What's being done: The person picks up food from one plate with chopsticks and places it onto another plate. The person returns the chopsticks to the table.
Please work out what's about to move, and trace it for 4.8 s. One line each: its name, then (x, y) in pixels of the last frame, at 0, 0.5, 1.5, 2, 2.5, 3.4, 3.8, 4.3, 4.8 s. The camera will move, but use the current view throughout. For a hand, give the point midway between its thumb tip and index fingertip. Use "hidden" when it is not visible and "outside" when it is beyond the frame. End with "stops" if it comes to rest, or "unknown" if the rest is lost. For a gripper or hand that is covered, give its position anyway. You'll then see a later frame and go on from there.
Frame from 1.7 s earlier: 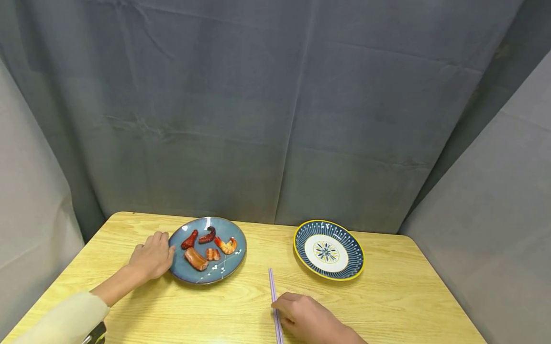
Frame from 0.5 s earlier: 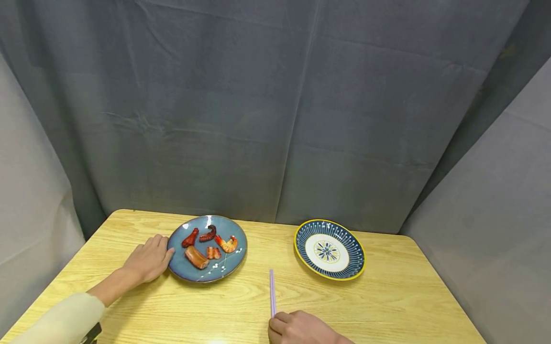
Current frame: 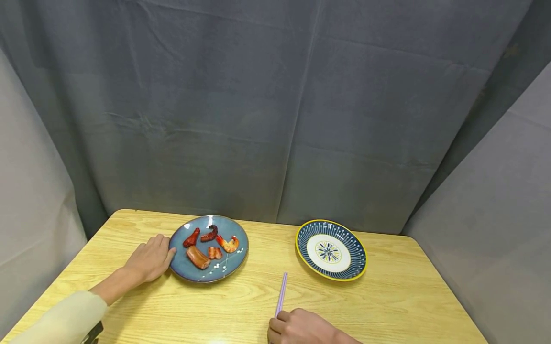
pair of lavender chopsticks: (279, 309) (279, 309) (284, 310) (287, 322) (308, 272) (293, 237) (280, 236) (270, 231) (258, 231)
right hand: (283, 334) (283, 335) (281, 331) (285, 310) (302, 265) (289, 229) (278, 227) (270, 224) (259, 224)

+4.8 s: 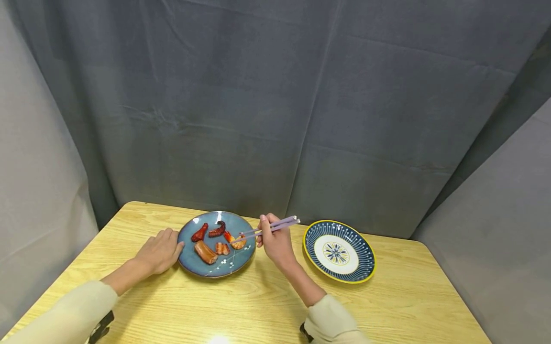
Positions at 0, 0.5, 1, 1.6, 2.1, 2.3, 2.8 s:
pair of lavender chopsticks: (267, 229) (262, 232) (263, 228) (274, 228) (286, 226) (295, 225) (321, 224)
shrimp with red tail: (237, 243) (237, 242) (239, 244) (244, 243) (253, 237) (261, 235) (282, 232)
right hand: (268, 222) (265, 224) (265, 221) (279, 218) (293, 215) (301, 214) (325, 214)

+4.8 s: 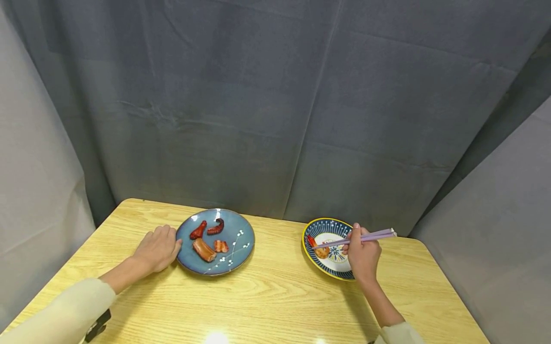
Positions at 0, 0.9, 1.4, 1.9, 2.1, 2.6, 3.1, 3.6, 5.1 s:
pair of lavender chopsticks: (356, 240) (351, 237) (336, 232) (315, 232) (304, 232) (285, 233) (273, 233) (262, 233) (255, 227)
right hand: (358, 229) (354, 228) (334, 223) (313, 223) (303, 223) (284, 224) (274, 223) (264, 223) (258, 219)

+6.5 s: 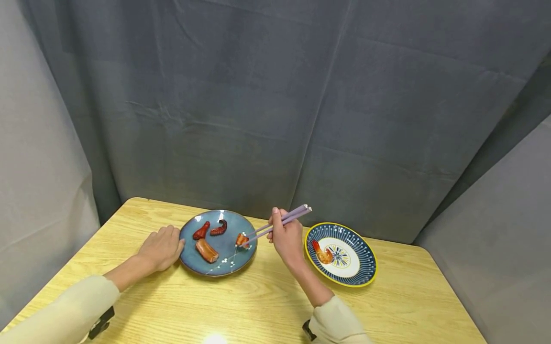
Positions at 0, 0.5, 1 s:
pair of lavender chopsticks: (277, 225) (290, 222) (306, 220)
small striped pork chunk: (243, 241) (254, 238) (269, 233)
right hand: (280, 215) (294, 213) (310, 211)

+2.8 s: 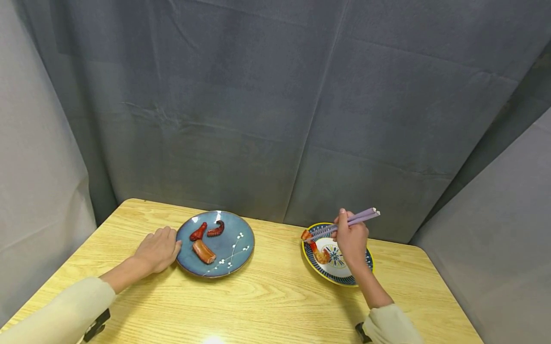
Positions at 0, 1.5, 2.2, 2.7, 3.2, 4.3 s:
pair of lavender chopsticks: (342, 225) (356, 227) (357, 229) (356, 231) (355, 228) (316, 223)
small striped pork chunk: (307, 237) (321, 240) (324, 243) (323, 244) (323, 244) hidden
right hand: (345, 215) (358, 218) (359, 221) (358, 222) (356, 219) (316, 213)

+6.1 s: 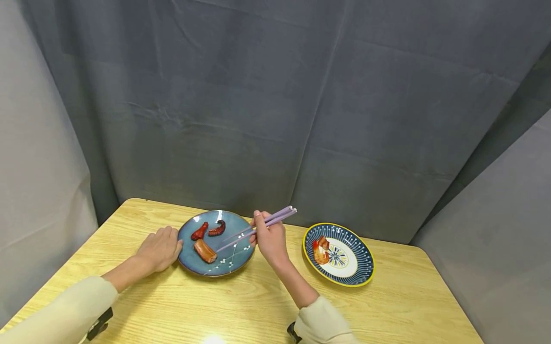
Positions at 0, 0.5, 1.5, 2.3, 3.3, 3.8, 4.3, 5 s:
pair of lavender chopsticks: (257, 228) (249, 232) (241, 235) (243, 235) (248, 234) (243, 235) (259, 232) (281, 227)
long pork belly slice: (206, 251) (206, 251) (205, 252) (211, 254) (211, 253) (206, 253) (220, 249) (239, 238)
right hand: (262, 217) (255, 220) (247, 224) (250, 224) (256, 222) (250, 224) (266, 221) (289, 215)

